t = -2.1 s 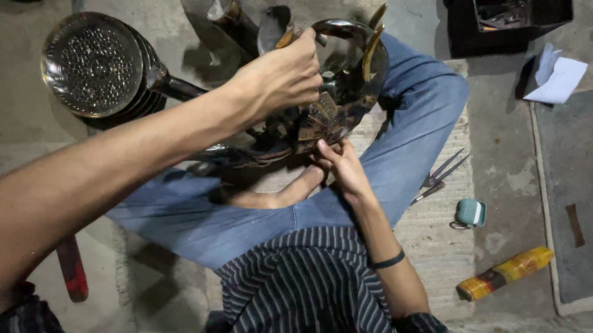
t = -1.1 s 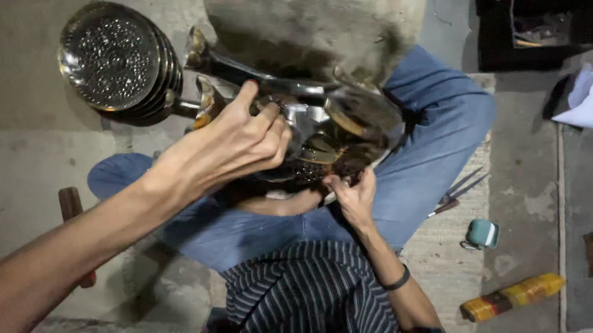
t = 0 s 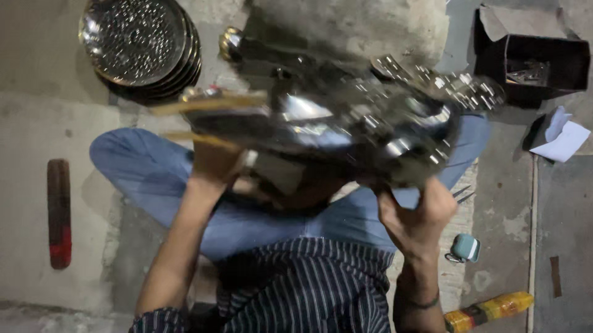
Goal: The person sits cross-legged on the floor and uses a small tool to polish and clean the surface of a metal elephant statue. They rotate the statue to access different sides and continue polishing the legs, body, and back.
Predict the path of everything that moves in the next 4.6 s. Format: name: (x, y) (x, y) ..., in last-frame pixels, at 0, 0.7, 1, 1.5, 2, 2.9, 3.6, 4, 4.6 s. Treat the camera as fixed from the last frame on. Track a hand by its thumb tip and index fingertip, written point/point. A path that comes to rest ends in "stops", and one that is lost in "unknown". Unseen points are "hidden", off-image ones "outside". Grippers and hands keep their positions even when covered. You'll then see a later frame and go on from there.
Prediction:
shiny metal elephant statue: (334, 125) (230, 129) (195, 141) (244, 147) (225, 102) (305, 105) (339, 94) (347, 101) (335, 102)
left hand: (255, 135)/(263, 121) (212, 187)/(176, 122) (179, 201)/(131, 129) (179, 230)/(143, 148) (147, 160)/(107, 80) (172, 127)/(181, 81) (208, 132)/(221, 115) (225, 135)/(239, 126) (221, 129)/(239, 119)
right hand: (381, 180)/(397, 170) (295, 181)/(299, 163) (391, 111)/(393, 108) (334, 141)/(332, 124) (304, 133)/(298, 117) (390, 158)/(421, 100) (432, 146)/(451, 61) (437, 142)/(455, 64) (424, 145)/(450, 75)

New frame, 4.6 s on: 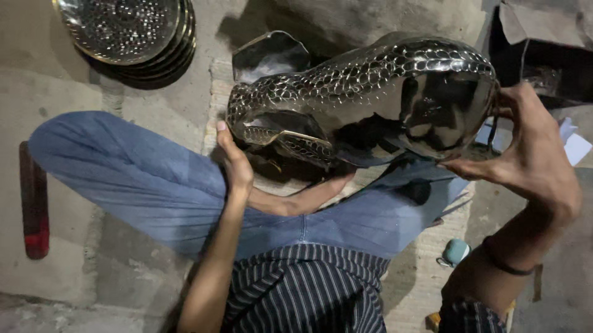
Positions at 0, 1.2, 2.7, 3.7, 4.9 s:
shiny metal elephant statue: (352, 106) (346, 103) (350, 98) (351, 100) (339, 103)
left hand: (220, 126)/(239, 113) (361, 260)/(386, 253) (348, 237)/(368, 232) (325, 190)/(314, 185) (186, 33)/(195, 31)
right hand: (447, 164)/(488, 90) (428, 168)/(485, 125) (453, 154)/(493, 127) (450, 160)/(488, 143) (435, 215)/(450, 217)

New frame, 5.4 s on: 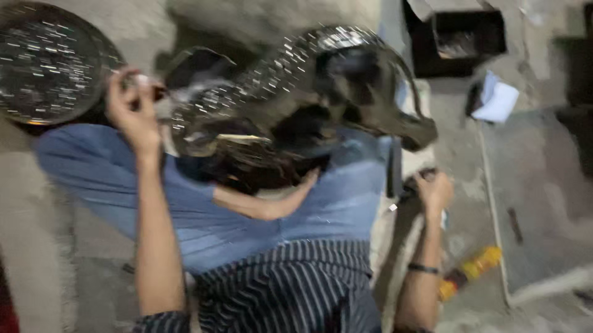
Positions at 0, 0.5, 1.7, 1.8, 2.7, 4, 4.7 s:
shiny metal elephant statue: (283, 102) (283, 102) (279, 105) (277, 105) (273, 100) stops
metal divider compass: (414, 185) (478, 157) (456, 91) (455, 89) (408, 74) (407, 52) (374, 99)
left hand: (142, 76)/(137, 69) (134, 54)/(133, 47) (144, 61)/(186, 49) (134, 61)/(178, 45) (157, 73)/(191, 60) (165, 73)/(199, 60) (165, 68)/(198, 58)
right hand: (417, 171)/(428, 171) (495, 149)/(482, 152) (425, 97)/(444, 65) (420, 99)/(436, 61) (414, 92)/(389, 67) (401, 85)/(432, 40) (386, 129)/(385, 138)

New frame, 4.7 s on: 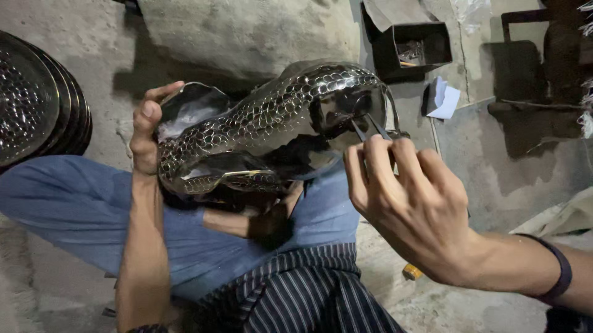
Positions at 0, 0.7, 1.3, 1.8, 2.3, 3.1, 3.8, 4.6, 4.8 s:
metal divider compass: (372, 135) (371, 139) (404, 117) (384, 111) (414, 165) (376, 154) (356, 140) (361, 107) hidden
left hand: (150, 103)/(180, 86) (144, 104)/(174, 87) (140, 104)/(173, 86) (139, 105)/(170, 86) (134, 109)/(175, 89) (146, 110)/(188, 85) (151, 109)/(191, 86) stops
right hand: (385, 162)/(385, 170) (376, 155)/(384, 121) (410, 135)/(393, 102) (417, 107)/(406, 90) (395, 172)/(429, 151) (359, 168)/(372, 135) (357, 149)/(361, 124) (363, 139)/(358, 91) (348, 140)/(340, 100)

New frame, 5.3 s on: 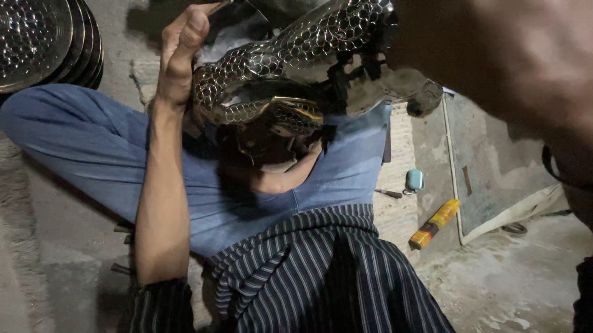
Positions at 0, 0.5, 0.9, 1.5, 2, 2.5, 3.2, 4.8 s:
shiny metal elephant statue: (301, 65) (298, 65) (309, 65) (308, 64) (309, 67) (298, 72) (318, 63) hidden
metal divider compass: hidden hidden (407, 78) (392, 70) (430, 47) (410, 99) (391, 150) (366, 92)
left hand: (197, 21)/outside (197, 23)/outside (197, 18)/outside (199, 15)/(230, 2) (196, 24)/(226, 2) (187, 22)/(215, 14) (190, 18)/(227, 7) unknown
right hand: (406, 60)/(407, 45) (370, 85)/(368, 92) (388, 84)/(400, 97) (398, 88)/(405, 55) (412, 66)/(397, 50) (435, 57)/(439, 40) (372, 154)/(405, 135) (362, 103)/(376, 88)

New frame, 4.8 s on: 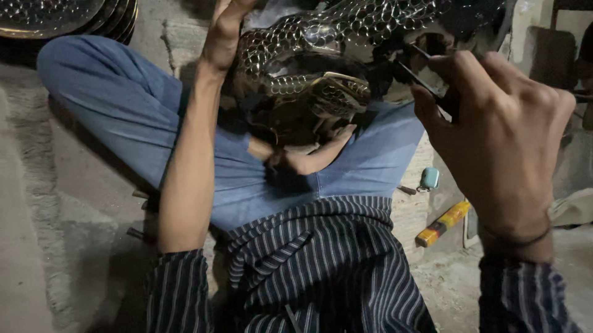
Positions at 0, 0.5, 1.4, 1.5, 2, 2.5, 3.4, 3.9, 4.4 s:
shiny metal elephant statue: hidden hidden (355, 42) (358, 40) (328, 46) (360, 43) (362, 40) (365, 38) (322, 47)
metal divider compass: (428, 76) hidden hidden hidden hidden (381, 86) (387, 82) hidden hidden
right hand: (420, 88)/(441, 72) (427, 56)/(430, 56) (405, 77)/(453, 74) (409, 67)/(440, 58) (376, 61)/(373, 68) (376, 97)/(388, 73) (397, 94)/(406, 67) (414, 112)/(410, 71) (416, 77)/(414, 72)

